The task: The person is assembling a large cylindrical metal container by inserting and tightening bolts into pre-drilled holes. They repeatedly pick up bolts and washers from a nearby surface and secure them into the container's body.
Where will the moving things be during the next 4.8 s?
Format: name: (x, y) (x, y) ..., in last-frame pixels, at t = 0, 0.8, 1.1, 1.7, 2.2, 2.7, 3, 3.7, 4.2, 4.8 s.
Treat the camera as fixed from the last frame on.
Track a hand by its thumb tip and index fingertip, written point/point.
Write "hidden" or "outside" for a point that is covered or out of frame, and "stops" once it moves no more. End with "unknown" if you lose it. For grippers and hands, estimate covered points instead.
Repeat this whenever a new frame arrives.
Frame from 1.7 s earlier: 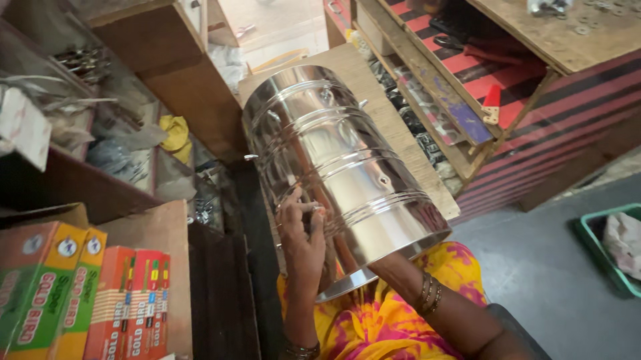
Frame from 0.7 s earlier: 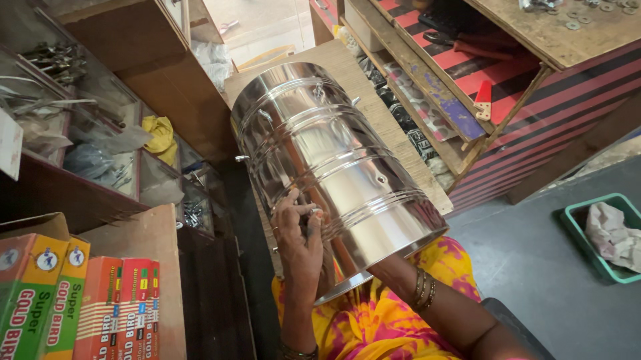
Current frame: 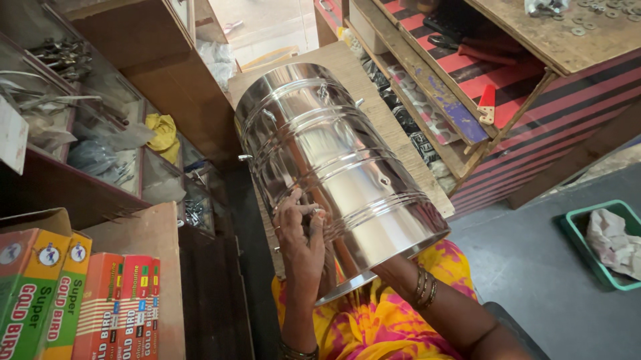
right hand: (365, 223)/(352, 214) (362, 225)/(350, 216) (359, 224)/(348, 217) (366, 222)/(353, 216) (361, 229)/(350, 215) (356, 234)/(347, 219) (348, 242)/(342, 218) (362, 222)/(347, 214) (353, 226)/(343, 214) (348, 221)/(335, 207)

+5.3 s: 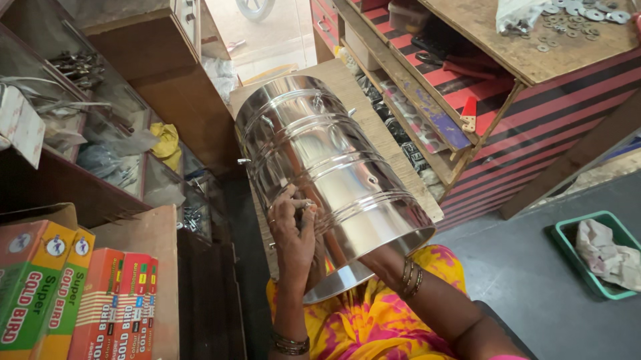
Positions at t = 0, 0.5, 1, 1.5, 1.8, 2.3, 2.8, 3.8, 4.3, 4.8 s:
large shiny steel cylinder: (330, 184) (329, 184) (328, 180) (318, 178) (318, 171) (318, 170) (321, 170) (312, 175) (326, 174) (331, 181)
small steel eye bolt: (303, 203) (305, 205) (270, 240) stops
left hand: (313, 208)/(305, 207) (314, 208)/(307, 205) (327, 260)/(306, 230) (291, 283)/(274, 258) (305, 284)/(298, 271) (308, 277)/(312, 276) (337, 276)/(332, 276) (331, 291)/(290, 239) (371, 247)/(319, 200) (374, 251)/(322, 204)
right hand: (349, 215)/(337, 201) (343, 220)/(330, 206) (361, 253)/(358, 262) (419, 240)/(432, 234) (412, 223)/(411, 212) (416, 233)/(407, 201) (406, 224)/(400, 188) (409, 232)/(405, 189) (477, 182)/(484, 136) (539, 41)/(528, 32)

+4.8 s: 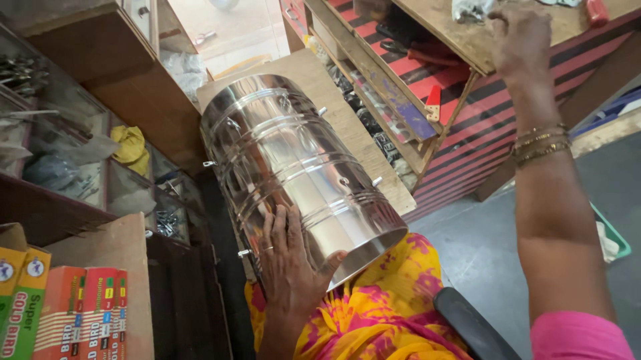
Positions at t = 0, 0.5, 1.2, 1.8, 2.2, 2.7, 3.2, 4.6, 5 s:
left hand: (346, 251)/(291, 207) (349, 250)/(295, 210) (340, 250)/(296, 212) (302, 218)/(297, 206) (300, 220)/(297, 214) (300, 222)/(296, 217) (299, 224)/(294, 219) (295, 221)/(291, 218) (295, 219)/(292, 215)
right hand: (502, 25)/(491, 16) (473, 20)/(485, 16) (344, 157)/(341, 154) (315, 212)/(309, 207) (311, 209)/(306, 205) (316, 213)/(305, 193) (311, 209)/(307, 212) (311, 214)/(302, 202) (314, 207)/(309, 204)

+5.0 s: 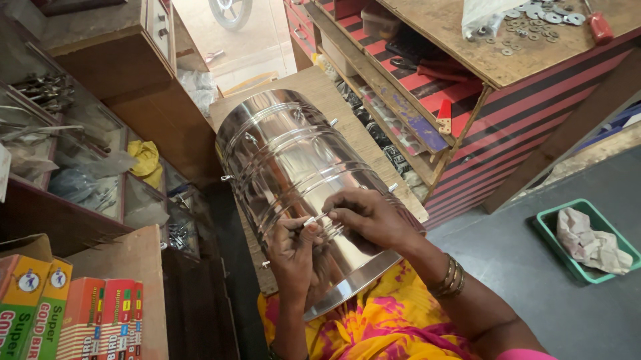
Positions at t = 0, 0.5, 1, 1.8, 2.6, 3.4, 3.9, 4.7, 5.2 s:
large shiny steel cylinder: (312, 196) (288, 197) (288, 197) (295, 195) (306, 198) (311, 198) stops
small steel eye bolt: (314, 220) (285, 227) (285, 231) (296, 220) stops
left hand: (315, 226)/(311, 222) (282, 232)/(281, 227) (287, 229)/(280, 224) (303, 218)/(294, 218) (303, 219)/(291, 217) (304, 217)/(293, 219) stops
right hand: (333, 214)/(327, 211) (337, 203)/(332, 201) (334, 201)/(330, 199) (333, 202)/(328, 200) (340, 295)/(334, 298) (331, 226)/(322, 214) (335, 224)/(323, 217) (335, 222)/(322, 216) (340, 222)/(328, 211)

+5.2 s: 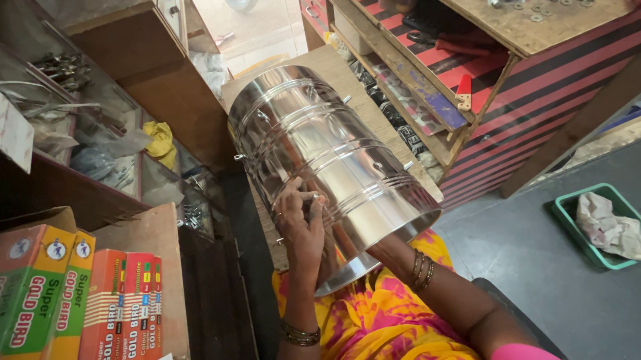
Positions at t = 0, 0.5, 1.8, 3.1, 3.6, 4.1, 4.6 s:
right hand: (355, 201)/(343, 191) (357, 208)/(345, 199) (358, 207)/(348, 199) (349, 216)/(341, 198) (355, 205)/(342, 194) stops

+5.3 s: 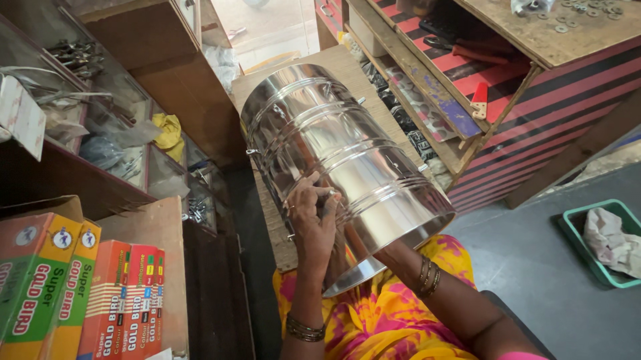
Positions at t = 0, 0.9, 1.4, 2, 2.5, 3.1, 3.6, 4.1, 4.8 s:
large shiny steel cylinder: (342, 176) (340, 170) (331, 163) (333, 172) (332, 171) (337, 167) (340, 160) (327, 164) (337, 169)
small steel eye bolt: (329, 192) (325, 193) (291, 221) stops
left hand: (338, 196)/(329, 193) (333, 193)/(322, 187) (362, 229)/(332, 196) (331, 257)/(327, 232) (324, 258)/(320, 235) (299, 267)/(291, 236) (311, 255)/(287, 236) (369, 233)/(322, 187) (386, 248)/(333, 190)
right hand: (363, 213)/(349, 203) (363, 204)/(352, 202) (426, 237)/(427, 239) (429, 220)/(422, 195) (428, 219)/(418, 192) (440, 224)/(430, 183) (430, 205)/(428, 173) (427, 206)/(413, 173) (443, 212)/(435, 165)

